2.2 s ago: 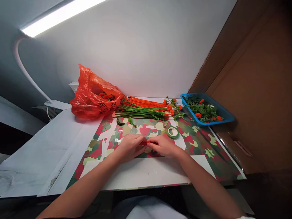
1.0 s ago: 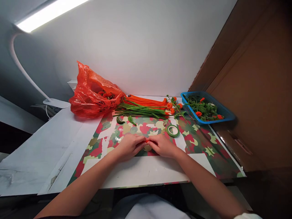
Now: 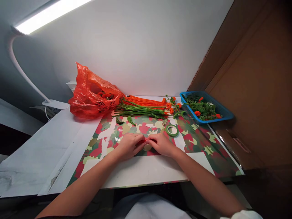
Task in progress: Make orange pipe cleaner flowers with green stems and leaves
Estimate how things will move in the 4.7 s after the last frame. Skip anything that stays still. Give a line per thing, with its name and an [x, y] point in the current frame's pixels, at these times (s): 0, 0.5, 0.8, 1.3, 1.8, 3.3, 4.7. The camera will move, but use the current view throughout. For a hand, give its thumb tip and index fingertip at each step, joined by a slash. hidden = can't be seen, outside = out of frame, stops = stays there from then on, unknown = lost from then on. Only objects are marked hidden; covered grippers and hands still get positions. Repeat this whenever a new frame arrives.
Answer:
coiled orange pipe cleaner: [146, 141] [146, 140] [147, 139] [146, 139] [146, 140] [145, 134] [147, 132]
left hand: [146, 142]/[141, 145] [145, 142]/[142, 145] [146, 141]/[143, 142] [145, 141]/[143, 144] [145, 141]/[142, 144] [141, 135]/[143, 132] [141, 135]/[143, 132]
right hand: [147, 140]/[148, 146] [148, 138]/[150, 145] [148, 139]/[155, 145] [147, 140]/[153, 146] [148, 140]/[153, 146] [150, 132]/[154, 141] [154, 130]/[159, 139]

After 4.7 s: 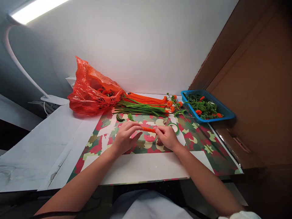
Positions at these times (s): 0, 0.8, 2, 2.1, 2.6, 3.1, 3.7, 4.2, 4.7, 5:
left hand: [142, 132]/[143, 129] [142, 131]/[142, 132] [142, 130]/[141, 131] [142, 129]/[140, 131] [143, 130]/[141, 134] [140, 126]/[138, 130] [138, 124]/[137, 126] [140, 126]/[138, 129] [139, 127]/[136, 133] [138, 126]/[137, 129]
right hand: [154, 128]/[160, 137] [153, 130]/[159, 139] [154, 130]/[159, 138] [154, 130]/[159, 137] [153, 130]/[159, 138] [155, 128]/[158, 136] [154, 127]/[159, 134] [153, 130]/[157, 130] stops

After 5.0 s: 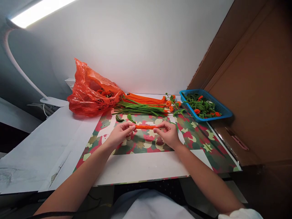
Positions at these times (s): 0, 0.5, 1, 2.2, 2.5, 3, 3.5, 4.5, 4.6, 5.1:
coiled orange pipe cleaner: [145, 127] [145, 129] [146, 135] [147, 138] stops
left hand: [137, 126]/[136, 129] [140, 131]/[141, 128] [142, 134]/[141, 136] [145, 138]/[141, 143] [146, 140]/[141, 148] [144, 140]/[144, 139] [144, 139]/[144, 141] [144, 139]/[143, 142] stops
right hand: [153, 129]/[155, 129] [154, 126]/[156, 129] [150, 135]/[150, 140] [148, 136]/[153, 142] [146, 140]/[151, 144] [148, 137]/[149, 141] [148, 138]/[147, 141] [148, 137]/[148, 140] [148, 137]/[148, 140] [147, 139]/[145, 138]

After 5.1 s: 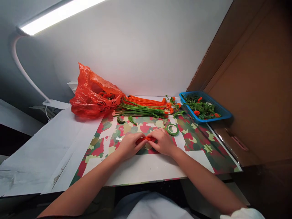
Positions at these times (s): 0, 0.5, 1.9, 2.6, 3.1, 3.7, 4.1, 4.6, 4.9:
coiled orange pipe cleaner: [147, 139] [147, 138] [149, 127] [148, 130] [147, 132] [147, 131] [146, 133] [146, 138] [147, 139]
thin wooden stick: hidden hidden hidden [158, 127] [157, 129] [158, 130] [157, 131] [156, 135] [157, 134]
left hand: [146, 140]/[143, 143] [146, 140]/[144, 143] [138, 129]/[137, 128] [141, 132]/[140, 133] [145, 135]/[143, 135] [143, 134]/[143, 134] [143, 134]/[143, 137] [147, 137]/[143, 142] [148, 138]/[144, 143]
right hand: [148, 141]/[146, 140] [149, 138]/[149, 144] [159, 123]/[163, 130] [158, 127]/[158, 127] [154, 130]/[153, 130] [153, 130]/[152, 130] [152, 130]/[152, 131] [149, 136]/[151, 136] [147, 138]/[149, 138]

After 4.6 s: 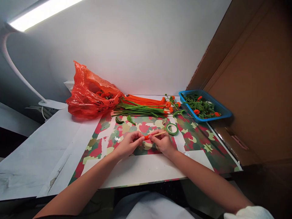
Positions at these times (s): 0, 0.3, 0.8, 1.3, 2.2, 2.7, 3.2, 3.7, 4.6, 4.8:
left hand: [146, 137]/[142, 143] [148, 138]/[144, 144] [149, 138]/[145, 144] [149, 137]/[145, 143] [149, 136]/[144, 142] [148, 137]/[142, 144] [151, 142]/[146, 144] [148, 140]/[146, 142] [148, 140]/[148, 136] [149, 139]/[147, 140]

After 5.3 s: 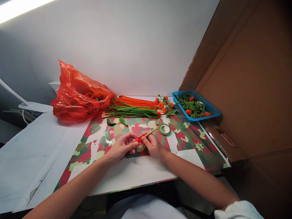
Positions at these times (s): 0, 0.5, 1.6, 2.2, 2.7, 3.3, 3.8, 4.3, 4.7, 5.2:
coiled orange pipe cleaner: [139, 140] [139, 139] [141, 131] [140, 132] [139, 137] [137, 139] [137, 139] [137, 139] [140, 136] [139, 128]
thin wooden stick: [149, 133] [149, 133] [154, 127] [153, 129] [151, 133] [150, 135] [150, 135] [151, 134] [153, 131] [152, 126]
left hand: [141, 142]/[138, 140] [140, 140]/[139, 139] [134, 133]/[131, 134] [136, 136]/[134, 136] [138, 138]/[135, 140] [140, 139]/[137, 141] [141, 140]/[138, 141] [141, 139]/[140, 140] [139, 137]/[139, 139] [129, 130]/[128, 129]
right hand: [140, 137]/[139, 139] [141, 136]/[139, 138] [153, 125]/[154, 126] [149, 128]/[149, 129] [143, 134]/[144, 135] [139, 138]/[141, 136] [139, 139]/[140, 137] [137, 140]/[139, 138] [144, 131]/[144, 132] [157, 120]/[158, 124]

